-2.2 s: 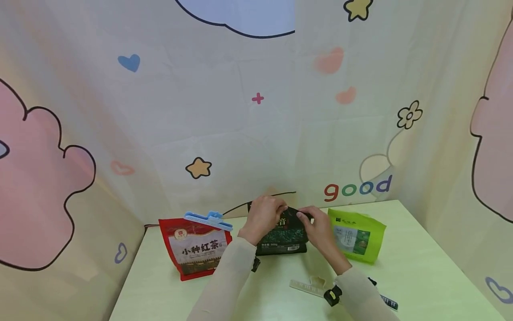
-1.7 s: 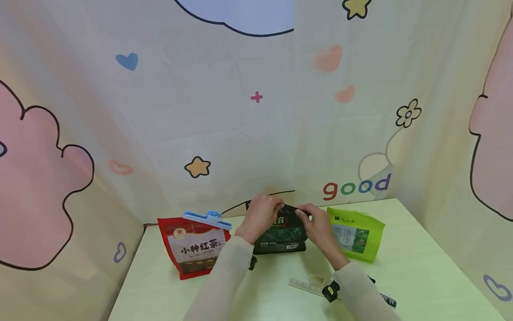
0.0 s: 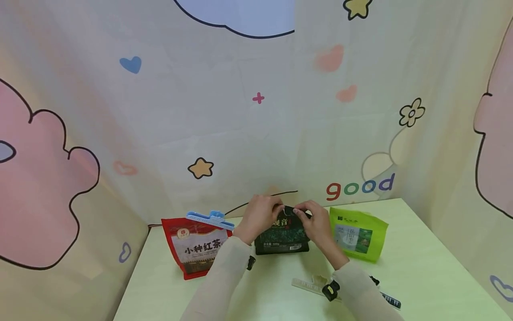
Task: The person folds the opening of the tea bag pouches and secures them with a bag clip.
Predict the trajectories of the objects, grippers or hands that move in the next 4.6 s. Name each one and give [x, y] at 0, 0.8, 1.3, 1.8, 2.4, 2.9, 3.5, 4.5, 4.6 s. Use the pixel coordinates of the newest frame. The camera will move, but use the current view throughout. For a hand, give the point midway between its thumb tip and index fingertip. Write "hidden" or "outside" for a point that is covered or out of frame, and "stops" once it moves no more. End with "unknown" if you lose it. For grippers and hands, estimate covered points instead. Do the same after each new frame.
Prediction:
right hand: [294, 207] [301, 208] [303, 211] [301, 207] [299, 207] [303, 209] [302, 208] [317, 229] [317, 234]

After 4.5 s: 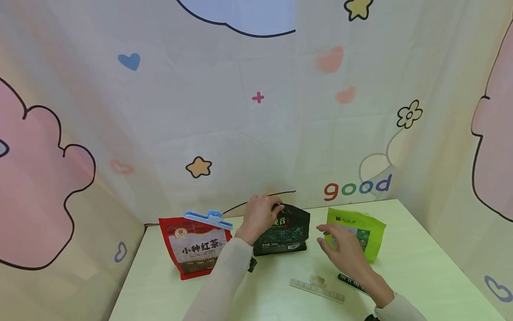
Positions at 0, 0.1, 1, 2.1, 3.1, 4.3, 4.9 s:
white bag clip: [317, 288] [317, 288] [317, 288] [315, 287] [314, 289] [312, 258] [315, 241]
right hand: [315, 229] [316, 234] [313, 263] [315, 269] [311, 274] [312, 250] [318, 235]

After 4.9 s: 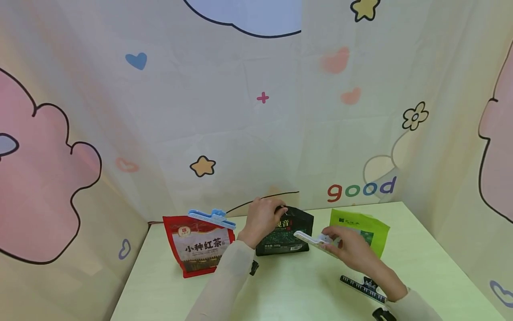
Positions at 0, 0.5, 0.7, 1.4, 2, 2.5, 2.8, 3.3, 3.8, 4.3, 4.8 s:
white bag clip: [317, 242] [318, 230] [318, 225] [316, 213] [313, 212] [310, 211] [310, 211] [310, 210] [309, 211] [300, 208] [300, 208]
left hand: [287, 205] [288, 205] [287, 205] [287, 205] [287, 205] [287, 205] [286, 204] [281, 201] [279, 202] stops
right hand: [321, 236] [322, 226] [322, 222] [318, 208] [316, 208] [313, 207] [311, 206] [310, 204] [309, 205] [302, 202] [301, 202]

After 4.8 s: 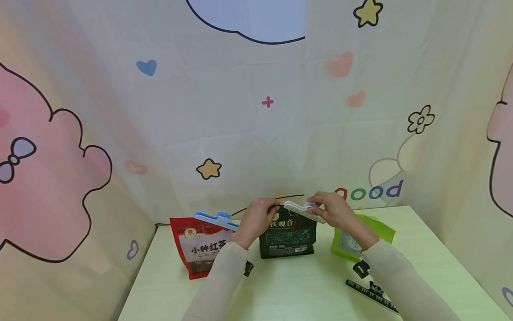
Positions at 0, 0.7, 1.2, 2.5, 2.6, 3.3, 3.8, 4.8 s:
left hand: [281, 204] [282, 205] [282, 201] [299, 221] [303, 222] [327, 221] [335, 221] [347, 224]
right hand: [306, 204] [303, 202] [305, 200] [331, 219] [333, 220] [362, 222] [367, 217] [374, 222]

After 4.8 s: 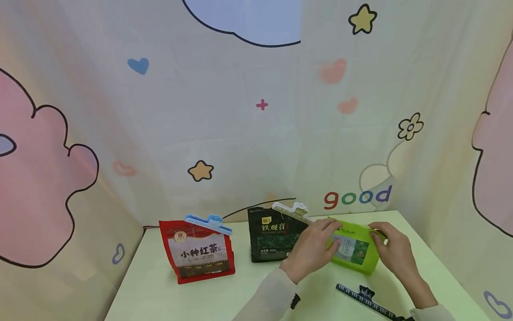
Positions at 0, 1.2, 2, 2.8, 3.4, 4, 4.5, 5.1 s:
lime green tea pouch: [353, 246] [361, 255] stops
left hand: [339, 228] [358, 231] [355, 230] stops
right hand: [365, 226] [365, 232] [364, 233] [363, 234] [364, 235] [366, 237] [361, 234] [363, 234]

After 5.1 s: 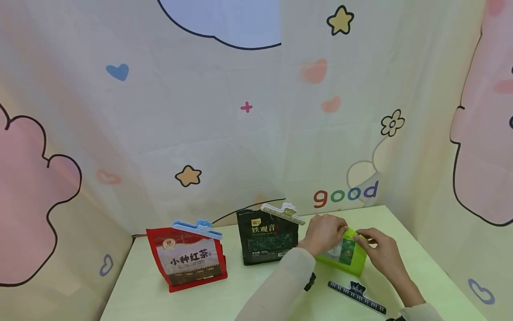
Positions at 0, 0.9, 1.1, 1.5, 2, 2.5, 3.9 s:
right hand: [352, 230] [350, 231] [350, 231] [351, 233] [353, 231] [357, 232] [352, 275]

